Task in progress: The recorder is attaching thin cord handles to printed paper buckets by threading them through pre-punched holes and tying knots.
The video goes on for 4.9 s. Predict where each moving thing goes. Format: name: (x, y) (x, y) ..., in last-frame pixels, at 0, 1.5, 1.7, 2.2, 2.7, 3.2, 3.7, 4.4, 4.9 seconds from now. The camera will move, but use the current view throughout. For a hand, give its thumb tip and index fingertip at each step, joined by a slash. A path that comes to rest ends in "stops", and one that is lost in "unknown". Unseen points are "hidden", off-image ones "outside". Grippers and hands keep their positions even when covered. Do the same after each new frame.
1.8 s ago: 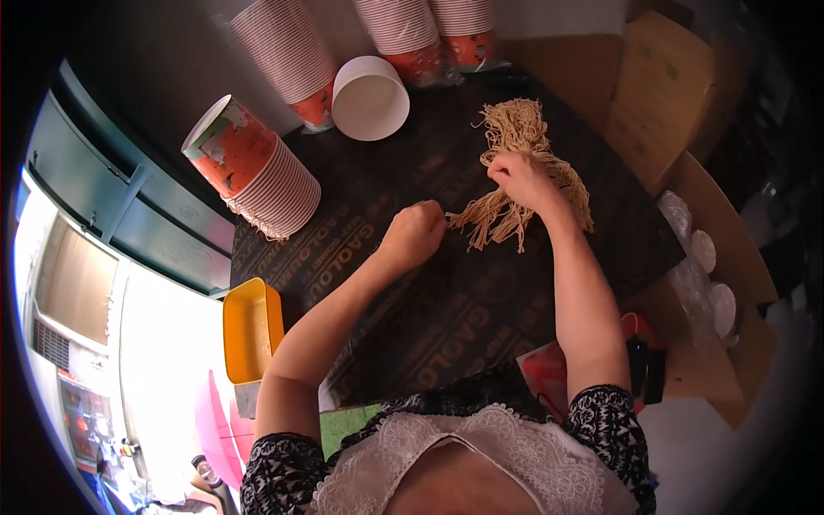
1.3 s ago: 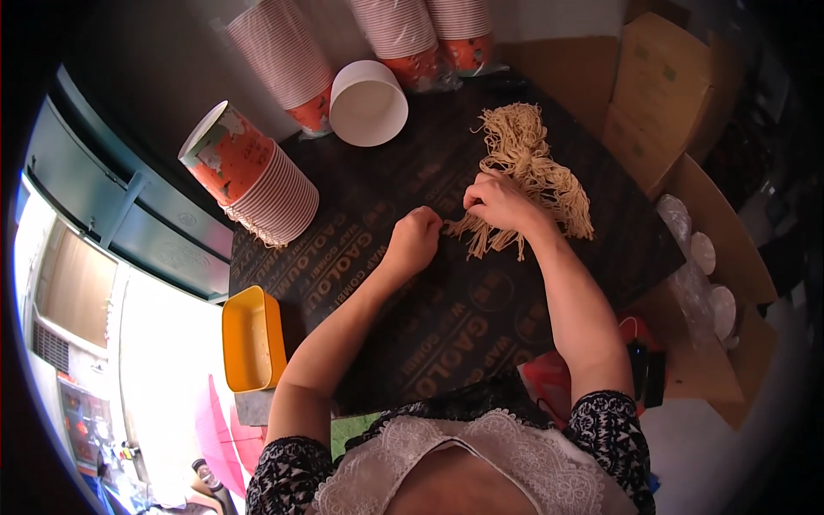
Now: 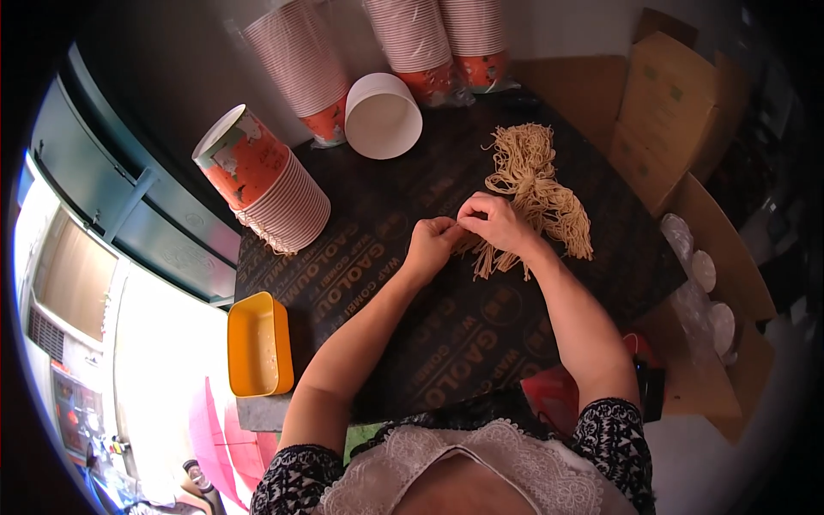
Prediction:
orange printed paper bucket: (384, 124) (385, 122) (387, 122) (384, 125) (389, 135) (348, 208) (340, 292) (341, 309) (330, 302)
thin beige cord: hidden (472, 307) (478, 303) (478, 304) (481, 303) (470, 310) (464, 296) (391, 252) (397, 303)
left hand: (464, 228)/(465, 232) (354, 128)/(354, 120) (364, 99)/(365, 92) (358, 105)/(364, 96) (357, 113)/(361, 100) (318, 162)/(326, 154) (341, 230)/(355, 221) (373, 249)/(369, 250) (388, 301)/(371, 308)
right hand: (463, 221)/(463, 219) (405, 398)/(407, 398) (400, 386)/(406, 386) (400, 382)/(405, 384) (399, 371)/(402, 374) (429, 251)/(429, 252) (424, 235)/(422, 239) (401, 254)/(401, 252) (409, 308)/(405, 302)

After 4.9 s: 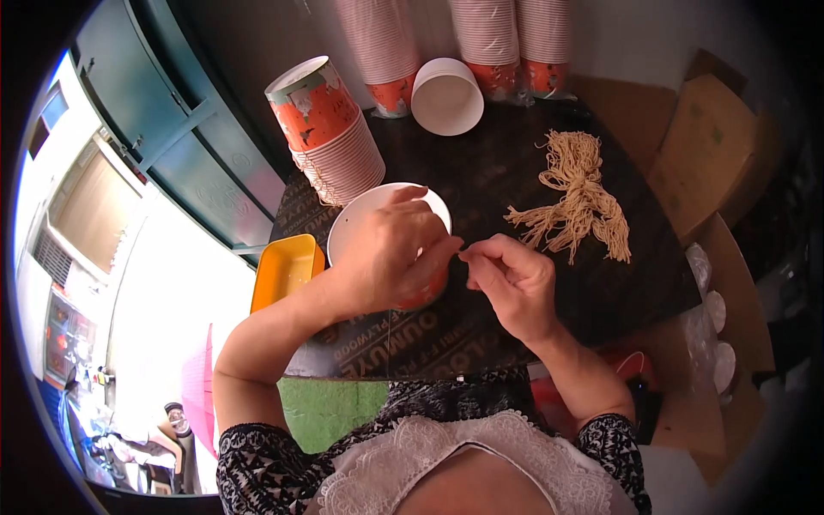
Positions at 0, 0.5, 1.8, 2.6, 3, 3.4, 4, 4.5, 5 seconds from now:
orange printed paper bucket: (390, 245) (399, 243) (398, 244) (390, 241) (388, 242) (377, 228) (394, 208) (386, 215) (397, 213)
thin beige cord: (460, 252) (464, 273) (452, 264) (449, 260) (447, 252) hidden hidden hidden hidden
left hand: (454, 247)/(435, 252) (422, 262)/(409, 251) (397, 264)/(388, 259) (420, 257)/(436, 240) (426, 259)/(426, 254) (423, 271)/(422, 267) (424, 245)/(424, 246) stops
right hand: (469, 260)/(464, 255) (473, 275)/(477, 281) (459, 270)/(465, 274) (452, 264)/(458, 263) (452, 253)/(452, 238) (439, 265)/(443, 254) (447, 244)/(445, 239) (447, 239)/(450, 238) (448, 237)/(449, 236)

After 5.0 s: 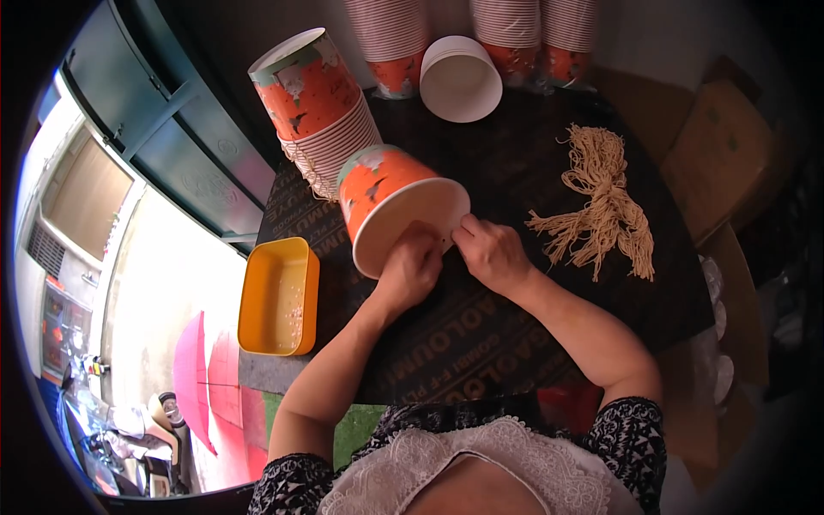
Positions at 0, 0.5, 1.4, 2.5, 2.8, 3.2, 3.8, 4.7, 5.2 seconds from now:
orange printed paper bucket: (402, 210) (403, 201) (405, 202) (389, 211) (394, 207) (389, 213) (380, 219) (380, 213) (377, 210)
thin beige cord: hidden hidden hidden hidden hidden hidden hidden (504, 240) (415, 345)
left hand: (439, 253)/(438, 252) (423, 233)/(423, 232) (415, 237)/(416, 221) (419, 241)/(418, 243) (426, 254)/(429, 251) (433, 250)/(436, 256) (428, 241)/(430, 253) (428, 244)/(426, 239) (426, 239)/(423, 237)
right hand: (461, 242)/(462, 241) (454, 240)/(458, 241) (443, 245)/(440, 237) (446, 225)/(448, 218) (447, 233)/(446, 228) (446, 238)/(443, 228) (442, 250)/(444, 251) (425, 276)/(429, 275) (449, 232)/(444, 223)

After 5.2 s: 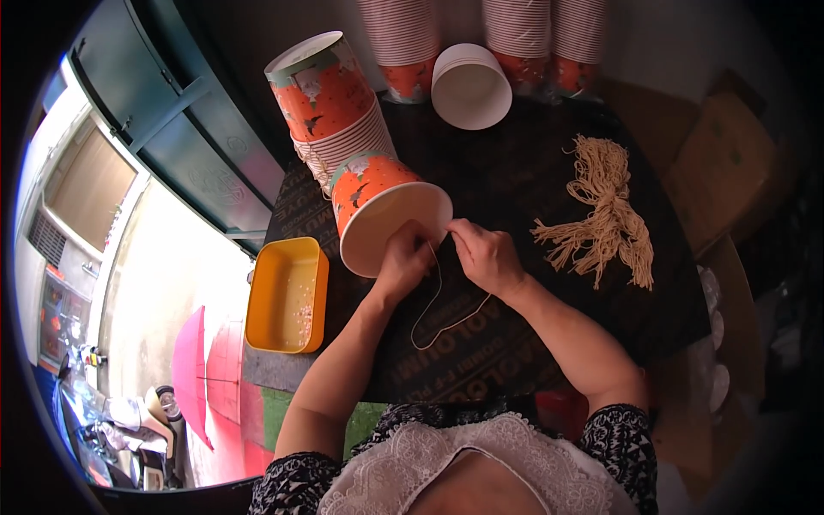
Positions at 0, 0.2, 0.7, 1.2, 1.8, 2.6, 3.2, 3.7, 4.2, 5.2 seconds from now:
left hand: (434, 243)/(431, 240) (435, 245)/(435, 242) (441, 246)/(439, 246) (442, 245)/(439, 247) (437, 241)/(435, 243) (442, 254)/(446, 249) (432, 252)/(434, 240) stops

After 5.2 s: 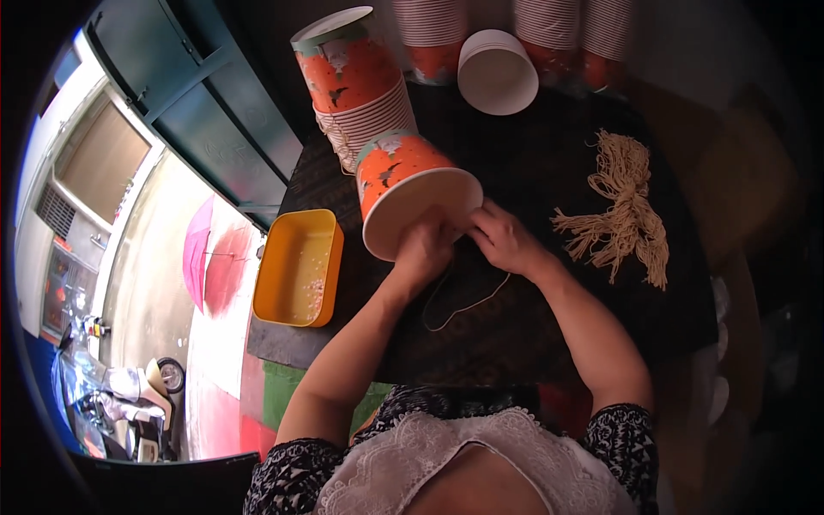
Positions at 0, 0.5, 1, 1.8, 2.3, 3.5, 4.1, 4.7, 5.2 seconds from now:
thin beige cord: (431, 330) (431, 328) (431, 324) (430, 323) (429, 323) (457, 307) stops

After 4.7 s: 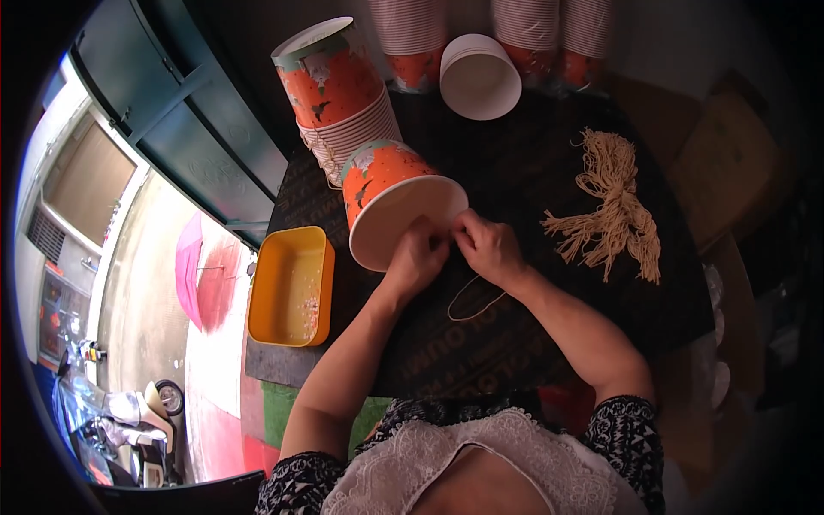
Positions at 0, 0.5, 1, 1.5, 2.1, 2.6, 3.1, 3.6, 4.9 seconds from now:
orange printed paper bucket: (400, 205) (401, 206) (399, 206) (399, 206) (397, 206) (398, 205) (401, 205) (444, 187) (377, 163)
thin beige cord: (451, 315) (452, 315) (450, 315) (448, 315) (448, 310) (447, 311) (446, 310) (467, 288) (461, 205)
left hand: (444, 245)/(445, 237) (445, 243)/(445, 234) (443, 243)/(442, 236) (441, 246)/(444, 237) (439, 235)/(438, 232) (441, 231)/(437, 233) (442, 228)/(434, 229) (456, 250)/(446, 256) (386, 209)/(399, 208)
right hand: (457, 232)/(461, 226) (459, 234)/(462, 235) (456, 238)/(459, 237) (455, 234)/(455, 233) (464, 239)/(461, 234) (472, 238)/(462, 238) (469, 242)/(467, 243) (498, 184)/(506, 190) (489, 215)/(488, 216)

